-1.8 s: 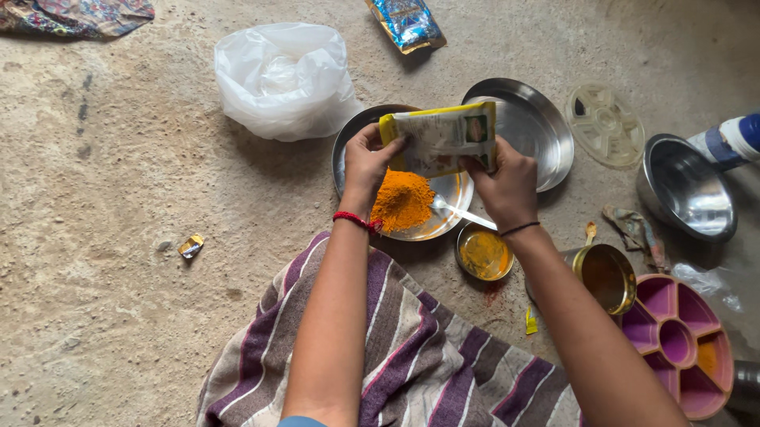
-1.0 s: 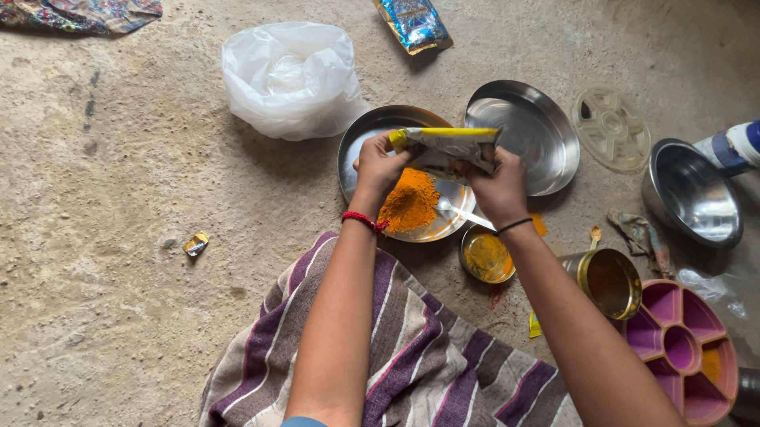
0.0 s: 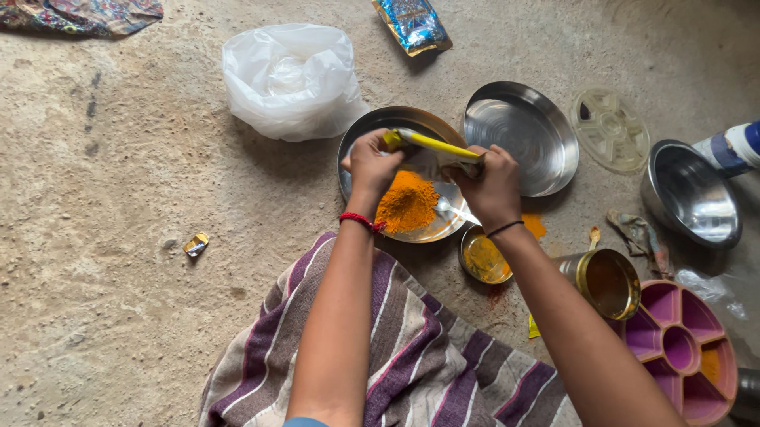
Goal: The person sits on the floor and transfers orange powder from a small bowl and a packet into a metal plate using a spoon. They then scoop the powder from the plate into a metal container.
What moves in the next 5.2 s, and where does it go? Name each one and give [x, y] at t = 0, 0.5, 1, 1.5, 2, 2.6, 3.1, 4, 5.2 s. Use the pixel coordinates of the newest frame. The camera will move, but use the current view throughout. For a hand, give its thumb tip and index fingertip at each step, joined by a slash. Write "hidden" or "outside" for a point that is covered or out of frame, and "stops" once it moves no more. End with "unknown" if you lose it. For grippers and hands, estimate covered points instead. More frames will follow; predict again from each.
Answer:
yellow and white spice packet: [435, 151] [397, 145] [400, 141] [391, 123] [394, 133] [403, 132] [399, 134] [403, 126] [415, 126]
left hand: [404, 152]/[406, 141] [371, 145]/[364, 144] [365, 151]/[364, 142] [358, 137]/[354, 131] [361, 135]/[358, 127] [344, 127]/[348, 128] [340, 131]/[343, 126] [356, 125]/[336, 102] [359, 128]/[360, 122]
right hand: [446, 170]/[453, 156] [403, 157]/[417, 145] [404, 151]/[416, 135] [412, 145]/[418, 127] [427, 159]/[426, 145] [436, 144]/[436, 132] [428, 150]/[431, 128] [446, 141]/[449, 128] [447, 138]/[461, 122]

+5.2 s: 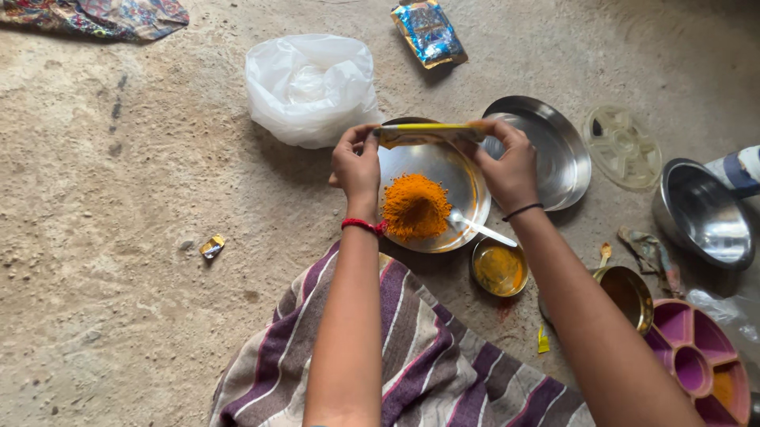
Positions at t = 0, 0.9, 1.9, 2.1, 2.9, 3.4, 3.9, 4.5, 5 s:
yellow and white spice packet: [429, 133] [242, 218] [232, 228] stops
steel spoon: [482, 229] [482, 229] [479, 224] [483, 223] [514, 239] stops
small turmeric-stained steel bowl: [499, 268] [499, 268] [499, 268] [499, 268] [492, 269] [542, 239] [585, 239] stops
open steel canister: [616, 301] [616, 301] [616, 301] [616, 301] [616, 301] [616, 301] [616, 301] [607, 311] [573, 295]
steel plate with orange powder: [423, 185] [423, 185] [420, 186] [419, 186] [417, 188] [415, 191] [428, 201] [434, 211] [434, 206]
left hand: [373, 134]/[374, 128] [236, 220]/[195, 207] [350, 191]/[340, 181] [348, 192]/[341, 182] [346, 189]/[338, 181] [343, 195]/[337, 181] [355, 201]/[348, 184] [363, 199]/[356, 189] [365, 204]/[350, 181]
right hand: [462, 145]/[475, 129] [479, 213]/[481, 202] [495, 220]/[491, 226] [499, 213]/[488, 222] [517, 260]/[527, 255] [575, 224]/[577, 226] [609, 253]/[621, 256] [612, 299]/[617, 289] [581, 276]/[596, 258]

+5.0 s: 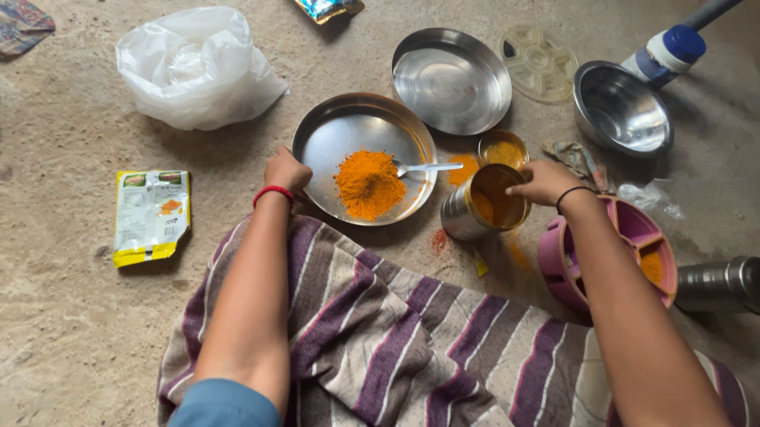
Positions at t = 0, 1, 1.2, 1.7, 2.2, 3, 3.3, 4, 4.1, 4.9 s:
steel spoon: [429, 167] [428, 131] [423, 137] [436, 132] [445, 132] [532, 175] [536, 178] [435, 142] [428, 138] [439, 130]
steel plate with orange powder: [365, 159] [382, 167] [384, 167] [387, 162] [390, 156] stops
left hand: [299, 171]/[281, 153] [311, 165]/[302, 172] [314, 165]/[306, 174] [321, 173]/[321, 187] [315, 158]/[319, 180] [308, 150]/[298, 136] [305, 153]/[299, 142] [320, 142]/[316, 131] stops
right hand: [509, 191]/[522, 172] [450, 119]/[447, 130] [445, 116]/[443, 130] [469, 108]/[465, 122] [480, 107]/[474, 122] [549, 154]/[548, 155] [531, 174]/[532, 172] [463, 117]/[465, 126] [453, 120]/[454, 130] [477, 109]/[474, 121]

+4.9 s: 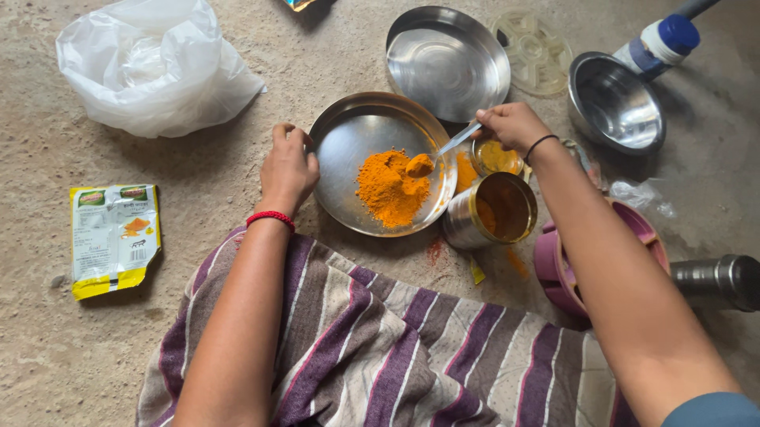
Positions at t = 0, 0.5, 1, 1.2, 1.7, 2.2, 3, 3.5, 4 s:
steel spoon: [446, 146] [533, 173] [524, 189] [522, 189] [496, 139] [418, 143] [433, 149] [512, 153] [521, 180]
right hand: [480, 113]/[475, 126] [579, 139]/[571, 157] [545, 174]/[550, 171] [550, 178]/[554, 176] [545, 116]/[534, 125] [438, 116]/[435, 124] [462, 116]/[458, 129] [557, 126]/[549, 140] [548, 148]/[548, 154]

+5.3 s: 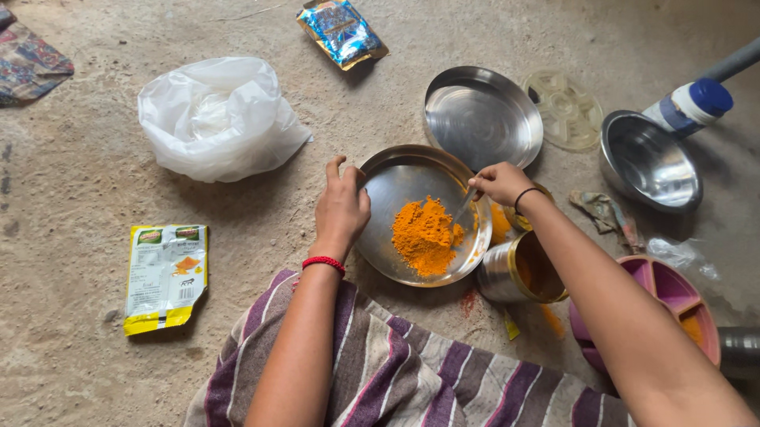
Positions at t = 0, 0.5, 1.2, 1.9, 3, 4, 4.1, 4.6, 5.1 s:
steel spoon: [463, 208] [469, 204] [572, 223] [553, 197] [465, 201] [575, 223] [570, 229] [557, 198] [449, 183]
left hand: [362, 191]/[359, 176] [361, 192]/[358, 177] [359, 200]/[358, 185] [359, 198]/[359, 184] [365, 197]/[364, 183] [360, 206]/[361, 192] [362, 206]/[363, 192] [365, 204]/[364, 190] [372, 203]/[370, 186]
right hand: [470, 183]/[472, 188] [493, 173]/[490, 183] [610, 189]/[604, 200] [595, 151]/[598, 163] [481, 182]/[479, 189] [617, 196]/[612, 197] [601, 205]/[600, 210] [609, 164]/[602, 167] [484, 166]/[481, 169]

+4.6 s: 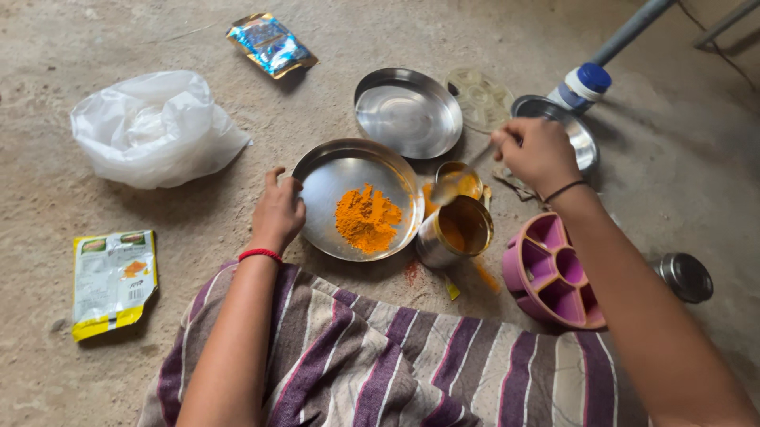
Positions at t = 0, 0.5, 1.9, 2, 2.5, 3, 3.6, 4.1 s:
steel spoon: [463, 172] [384, 176] [491, 203] [487, 204] [470, 185] [420, 210] [400, 212] [408, 203]
left hand: [301, 201]/[299, 188] [307, 200]/[303, 184] [307, 211]/[307, 197] [308, 210]/[307, 197] [307, 209]/[307, 195] [312, 199]/[311, 184] stops
right hand: [496, 136]/[495, 140] [411, 157]/[410, 160] [527, 181]/[522, 182] [515, 190]/[511, 184] [508, 158]/[504, 157] [431, 179]/[431, 175] [408, 187]/[410, 191] [427, 173]/[426, 179]

